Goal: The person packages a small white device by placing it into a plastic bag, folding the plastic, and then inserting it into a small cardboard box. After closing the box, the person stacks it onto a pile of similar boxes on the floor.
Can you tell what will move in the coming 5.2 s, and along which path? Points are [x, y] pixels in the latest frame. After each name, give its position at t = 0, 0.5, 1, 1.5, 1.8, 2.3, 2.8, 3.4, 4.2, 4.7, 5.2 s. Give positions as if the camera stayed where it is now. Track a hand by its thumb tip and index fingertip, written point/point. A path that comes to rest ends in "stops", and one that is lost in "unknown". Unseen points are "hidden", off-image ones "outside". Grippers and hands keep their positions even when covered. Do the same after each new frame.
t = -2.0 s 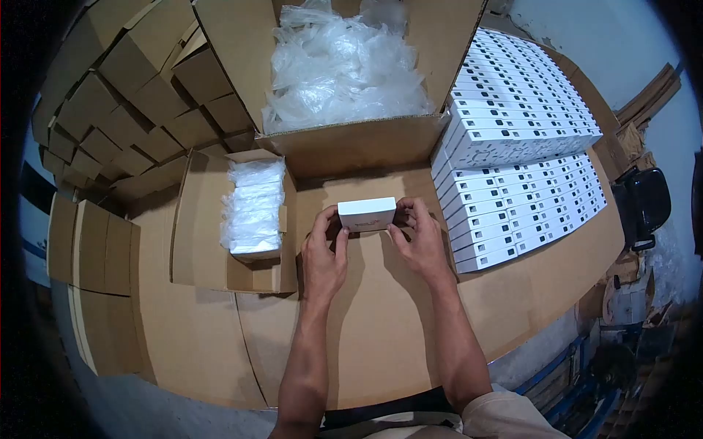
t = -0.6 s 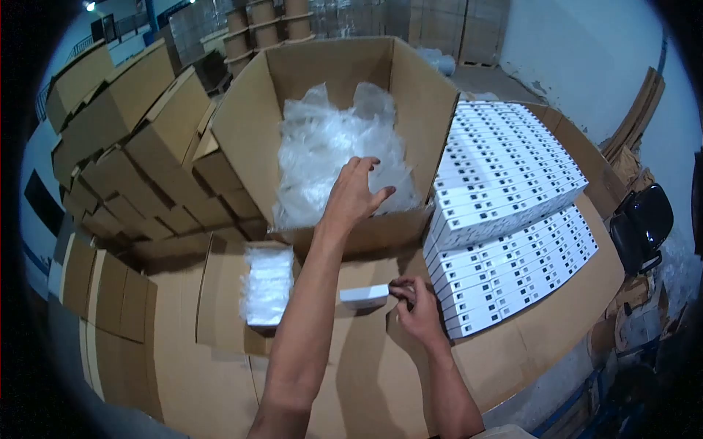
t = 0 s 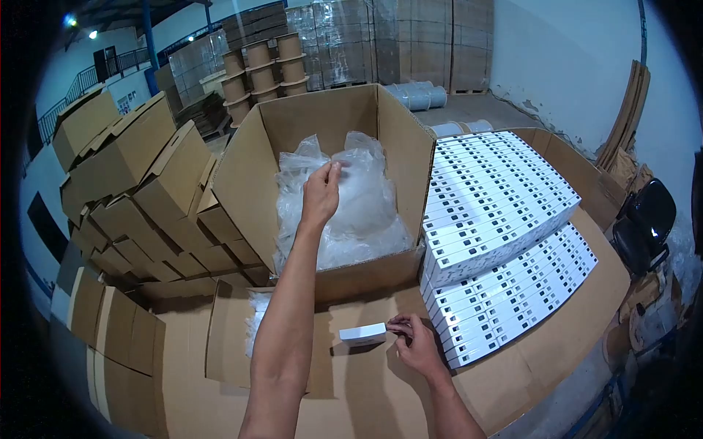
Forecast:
clear plastic bag: [360, 192] [333, 247] [371, 367] [366, 368] [371, 373] [370, 372] [369, 369] [375, 366] [368, 374] stops
left hand: [337, 164]/[344, 167] [288, 231]/[311, 232] [341, 354]/[348, 353] [361, 357]/[358, 351] [346, 353]/[354, 356] [339, 353]/[351, 359] [343, 355]/[352, 359] [346, 357]/[350, 360] [374, 369]/[367, 358] stops
right hand: [402, 337]/[398, 320] [403, 335]/[401, 319] [391, 361]/[388, 350] [378, 354]/[382, 354] [395, 344]/[393, 358] [383, 351]/[387, 358] [385, 350]/[384, 358] [400, 344]/[398, 351] [382, 357]/[385, 349] [383, 364]/[382, 363] [384, 365]/[385, 356]

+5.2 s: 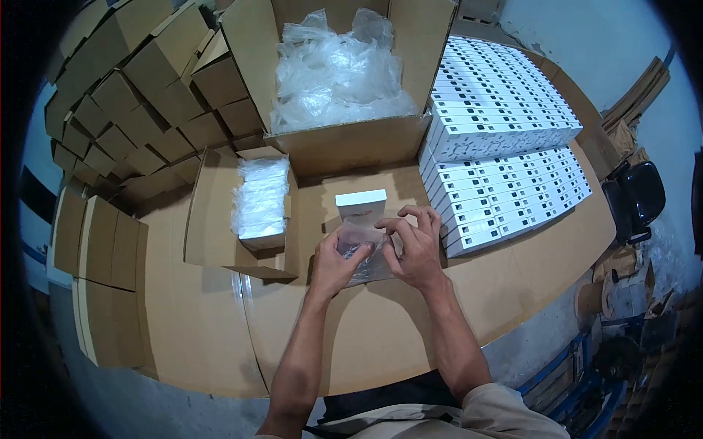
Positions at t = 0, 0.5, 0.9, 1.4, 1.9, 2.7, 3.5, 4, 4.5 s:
small white device: [361, 205] [361, 205] [361, 205] [361, 205] [361, 203] [373, 167] [368, 201] [366, 214] [354, 211]
clear plastic bag: [365, 250] [359, 252] [358, 243] [369, 240] [362, 238] [360, 238] [362, 238] [364, 240] [357, 233]
left hand: [369, 247]/[361, 234] [369, 252]/[363, 234] [368, 261]/[362, 243] [375, 259]/[363, 242] [365, 254]/[352, 237] [364, 252]/[352, 236] [365, 252]/[351, 234] [360, 240]/[352, 226] [338, 223]/[342, 218]
right hand: [384, 240]/[386, 228] [367, 252]/[364, 235] [360, 251]/[358, 236] [392, 193]/[388, 182] [388, 210]/[377, 191] [399, 185]/[410, 176] [396, 194]/[403, 184] [387, 202]/[389, 190] [372, 230]/[373, 187]

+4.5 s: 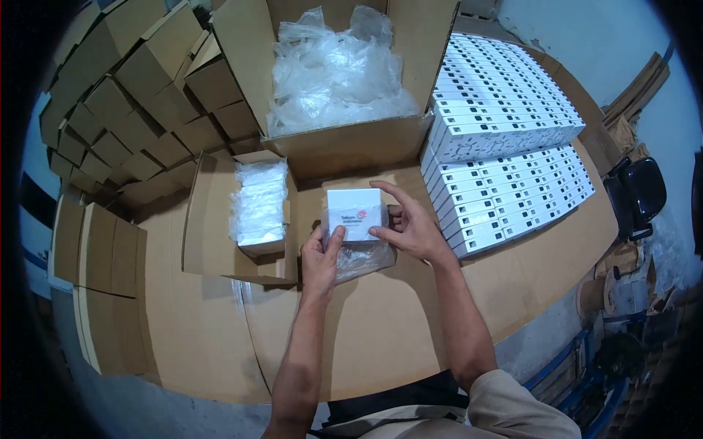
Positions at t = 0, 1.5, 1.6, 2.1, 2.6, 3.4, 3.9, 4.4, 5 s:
small white device: [355, 215] [358, 235] [358, 235] [358, 238] [360, 238] [360, 236] [365, 234] [361, 238] [368, 224]
left hand: [339, 227]/[343, 222] [315, 221]/[332, 205] [315, 219]/[333, 205] [348, 232]/[346, 226] [344, 225]/[337, 228] [343, 223]/[329, 218] [367, 244]/[368, 233] [354, 242]/[342, 220] [354, 278]/[315, 243]
right hand: [374, 234]/[374, 190] [375, 215]/[374, 195] [370, 222]/[370, 197] [373, 232]/[371, 224] [375, 226]/[388, 227] [374, 239]/[367, 220] [376, 237]/[371, 221] [375, 240]/[367, 217] [380, 228]/[376, 210]

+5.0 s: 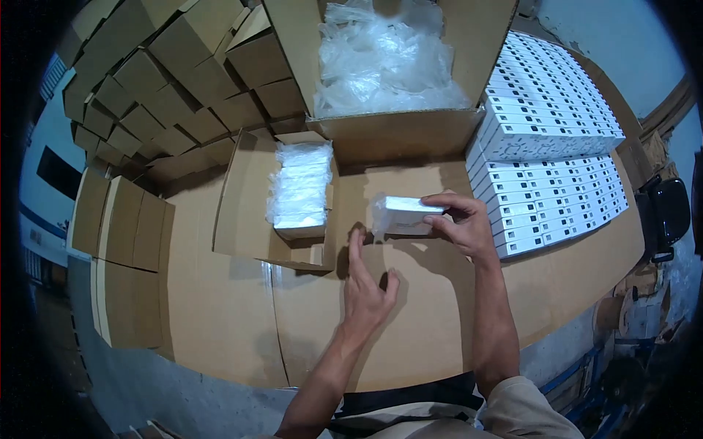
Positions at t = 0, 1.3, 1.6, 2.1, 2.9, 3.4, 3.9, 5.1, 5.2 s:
small white device: [413, 216] [291, 237] stops
clear plastic bag: [406, 216] [286, 235] [290, 232] stops
small white device: [518, 248] [518, 248] [518, 248] [518, 248] [518, 248] [516, 252] [514, 262] [413, 200] [408, 200]
left hand: [391, 271]/[356, 231] [391, 336]/[375, 303] [390, 333]/[375, 302] [390, 334]/[375, 301] [410, 260]/[400, 227] [409, 233]/[403, 204] [408, 233]/[402, 204] [381, 206]/[383, 197] [377, 203]/[381, 196]
right hand: [425, 221]/[422, 202] [317, 247]/[303, 236] [317, 242]/[304, 229] [314, 241]/[310, 232] [472, 270]/[490, 229] [513, 276]/[530, 246] [523, 281]/[532, 262] [424, 210]/[431, 189] [421, 210]/[427, 189]

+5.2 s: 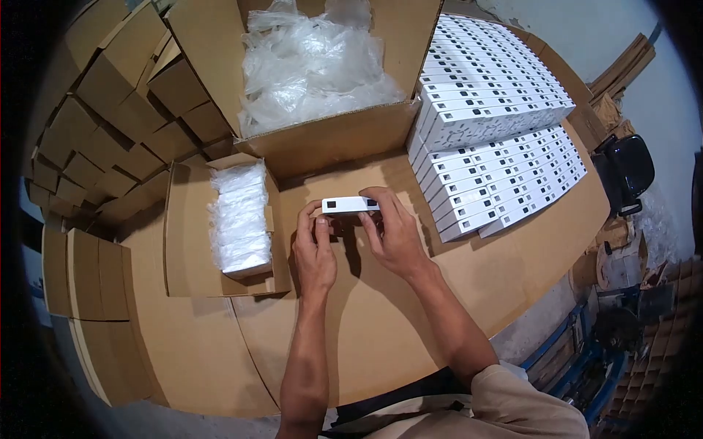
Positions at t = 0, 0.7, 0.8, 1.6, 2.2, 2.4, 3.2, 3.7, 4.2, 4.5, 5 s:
clear plastic bag: hidden hidden hidden hidden hidden hidden [336, 38] [306, 29] [353, 219] [362, 242] [352, 258]
left hand: [320, 217]/[323, 207] [330, 222]/[311, 203] [330, 222]/[315, 203] [332, 229]/[315, 204] [336, 149]/[330, 132] [343, 75]/[338, 66] [320, 32]/[312, 35] [290, 33]/[291, 26] [332, 221]/[344, 215] [342, 241]/[351, 236] [319, 243]/[332, 241]
right hand: [366, 217]/[368, 194] [371, 217]/[377, 193] [372, 217]/[378, 191] [380, 222]/[378, 189] [390, 216]/[389, 181] [390, 217]/[389, 182] [387, 217]/[386, 185] [389, 217]/[389, 187] [394, 245]/[394, 218] [374, 251]/[374, 232] [376, 251]/[389, 248]

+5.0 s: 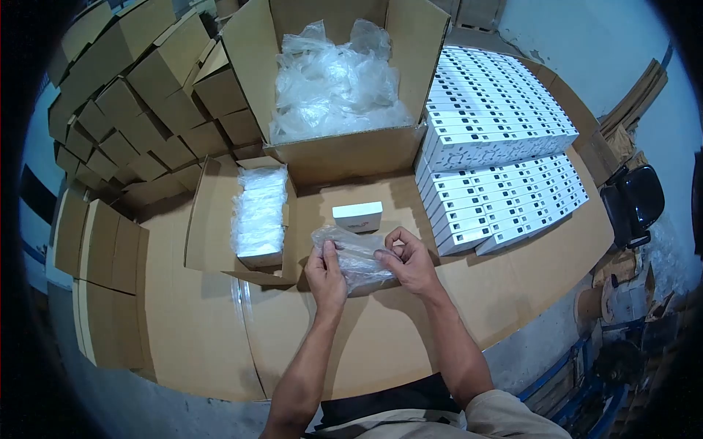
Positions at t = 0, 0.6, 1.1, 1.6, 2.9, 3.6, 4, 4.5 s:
clear plastic bag: [354, 258] [367, 258] [367, 259] [364, 261] [373, 270] [366, 274] [365, 259] [360, 257]
left hand: [327, 241]/[338, 243] [335, 241]/[342, 247] [337, 240]/[344, 248] [330, 237]/[335, 240] [373, 264]/[354, 249] [372, 267]/[357, 246] [371, 269]/[354, 237] [367, 264]/[349, 251]
right hand: [376, 253]/[387, 252] [388, 237]/[388, 247] [394, 232]/[387, 240] [388, 236]/[390, 247] [379, 257]/[383, 247] [367, 267]/[364, 251] [367, 266]/[367, 254] [397, 209]/[392, 197]

